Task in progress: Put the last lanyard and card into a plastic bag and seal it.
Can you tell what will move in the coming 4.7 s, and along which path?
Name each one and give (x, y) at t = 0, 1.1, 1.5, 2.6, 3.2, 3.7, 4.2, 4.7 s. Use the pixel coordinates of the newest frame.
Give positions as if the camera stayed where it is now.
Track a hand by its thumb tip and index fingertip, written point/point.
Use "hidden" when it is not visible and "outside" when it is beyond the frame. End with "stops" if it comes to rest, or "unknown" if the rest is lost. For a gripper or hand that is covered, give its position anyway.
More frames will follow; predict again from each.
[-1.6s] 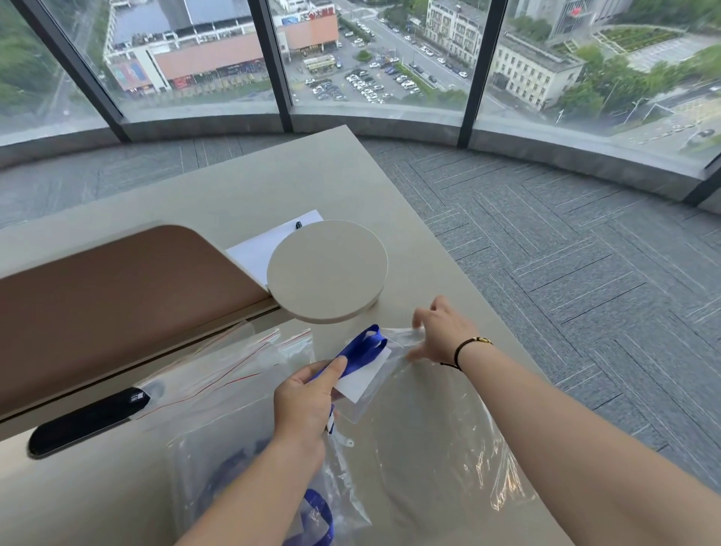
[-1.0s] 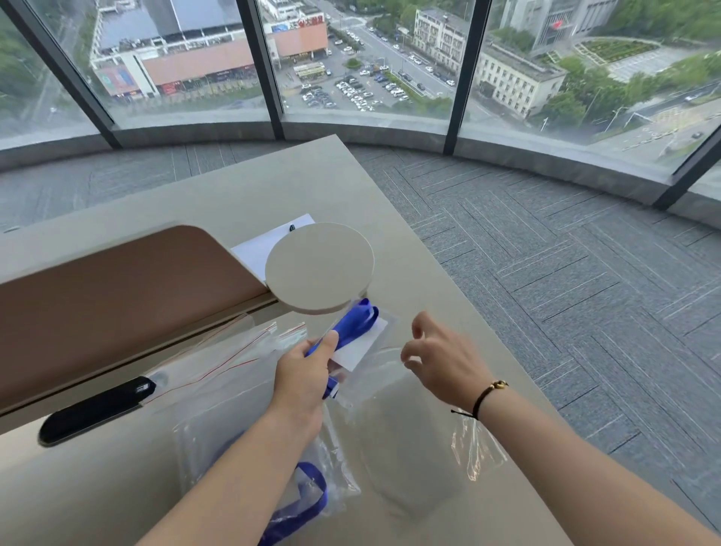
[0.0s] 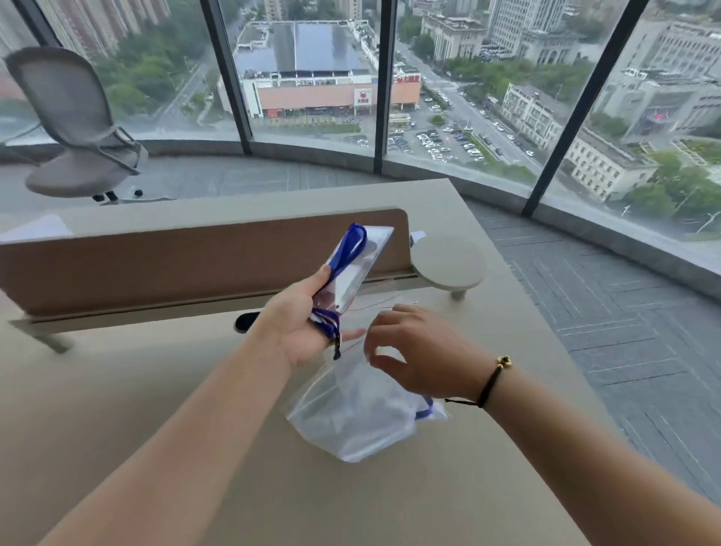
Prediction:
blue lanyard with card holder: (349, 270) (203, 280) (258, 320) (273, 446) (262, 444) (257, 414) (303, 436) (300, 420)
clear zip bag: (358, 403) (216, 434) (243, 440) (253, 432) (253, 422) (247, 397) (260, 418) (275, 406)
left hand: (332, 271)/(349, 272) (179, 289)/(191, 287) (238, 319)/(246, 322) (263, 356)/(228, 381) (227, 383)/(226, 382) (209, 373)/(213, 359) (267, 358)/(271, 360) (290, 357)/(290, 359)
right hand: (372, 355)/(370, 360) (262, 402)/(270, 405) (277, 387)/(281, 388) (285, 379)/(287, 382) (323, 364)/(330, 363) (322, 362)/(320, 343) (297, 355)/(295, 361) (296, 357)/(302, 363)

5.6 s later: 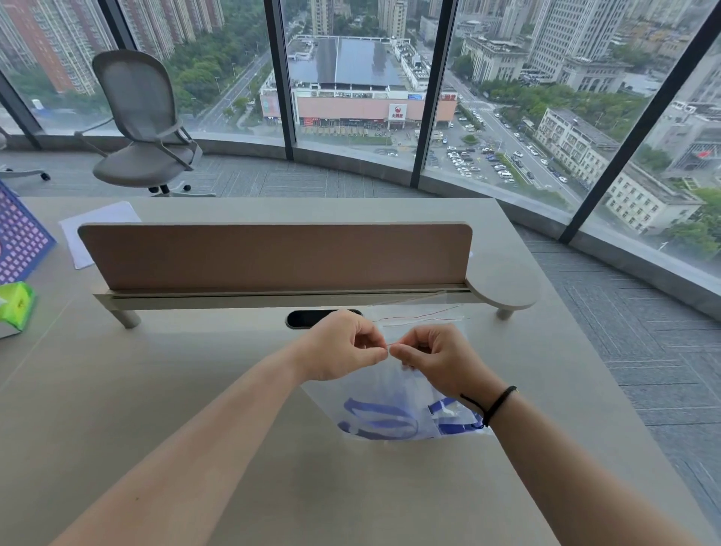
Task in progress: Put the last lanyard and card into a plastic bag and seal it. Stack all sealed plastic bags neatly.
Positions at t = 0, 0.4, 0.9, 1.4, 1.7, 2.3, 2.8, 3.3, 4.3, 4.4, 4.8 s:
blue lanyard with card holder: (379, 419) (385, 420) (404, 430) (439, 410) (439, 408) (440, 422) (440, 422) (438, 411) (441, 419) (444, 419) (453, 416)
clear zip bag: (376, 396) (383, 391) (400, 393) (443, 370) (442, 364) (440, 367) (440, 367) (442, 367) (450, 376) (453, 374) (463, 367)
stack of zip bags with lanyards: (453, 405) (453, 405) (453, 405) (453, 405) (453, 405) (453, 405) (453, 405) (460, 306) (481, 308) (488, 306) (512, 299)
left hand: (385, 351)/(383, 356) (349, 352)/(346, 361) (352, 362)/(346, 364) (393, 345)/(395, 346) (391, 330)/(383, 325) (438, 369)/(429, 341) (434, 368)/(426, 365) (433, 362)/(427, 367) (413, 352)/(414, 367) (422, 343)/(414, 366) (426, 333)/(411, 356)
right hand: (389, 346)/(395, 359) (425, 343)/(428, 353) (441, 343)/(445, 355) (482, 302)/(478, 307) (471, 296)/(466, 300) (439, 367)/(435, 351) (439, 365)/(432, 363) (443, 365)/(440, 361) (456, 352)/(454, 363) (458, 350)/(456, 366) (469, 344)/(466, 360)

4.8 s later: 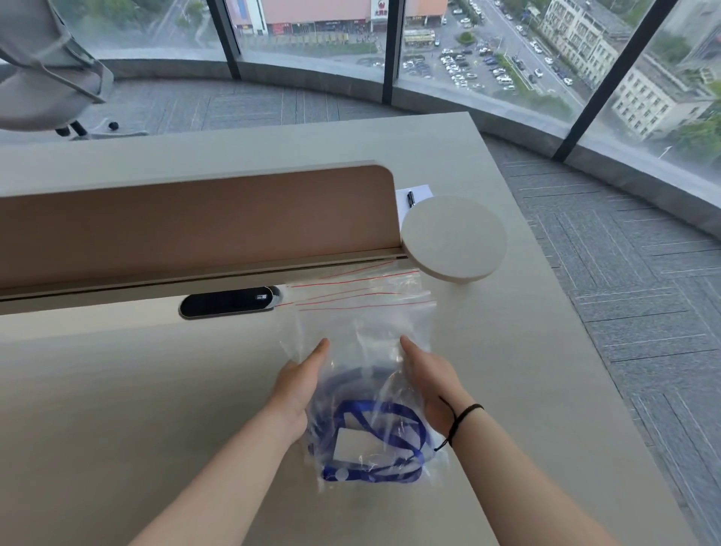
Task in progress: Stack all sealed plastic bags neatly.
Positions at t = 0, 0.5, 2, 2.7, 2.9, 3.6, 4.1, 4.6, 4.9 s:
blue lanyard with card holder: (372, 442) (352, 527) outside outside outside outside (603, 99) (512, 46) (462, 29)
clear zip bag: (370, 394) (355, 478) hidden outside outside outside (600, 59) (502, 14) (448, 2)
stack of zip bags with lanyards: (365, 374) (364, 402) outside outside outside (717, 127) (564, 69) (479, 23) (429, 10)
left hand: (333, 333)/(328, 353) (317, 384)/(309, 376) outside outside outside outside (583, 20)/(556, 40) outside outside
right hand: (400, 338)/(399, 355) (416, 392)/(405, 408) unknown

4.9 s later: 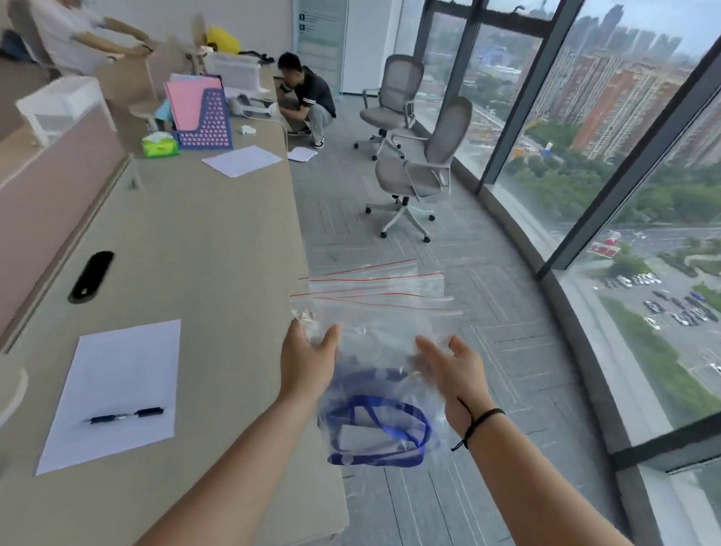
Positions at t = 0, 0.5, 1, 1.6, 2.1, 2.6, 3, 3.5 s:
blue lanyard with card holder: (377, 432) (353, 334) (293, 321) (230, 310) (213, 312) (235, 310) (238, 308) (238, 297)
clear zip bag: (376, 383) (334, 303) (260, 305) (202, 306) (188, 312) (213, 312) (217, 309) (213, 298)
stack of zip bags with lanyards: (373, 362) (325, 290) (244, 298) (178, 307) (168, 316) (196, 314) (199, 314) (194, 302)
left hand: (336, 324)/(323, 329) (292, 275)/(284, 292) (199, 302)/(185, 321) (131, 317)/(101, 347) (126, 327)/(98, 354) (165, 329)/(147, 338) (164, 327)/(151, 346) (168, 318)/(146, 349)
right hand: (417, 338)/(437, 335) (351, 258)/(360, 262) (248, 262)/(259, 248) (164, 271)/(180, 269) (148, 291)/(154, 294) (171, 295)/(169, 299) (174, 291)/(174, 294) (171, 273)/(164, 268)

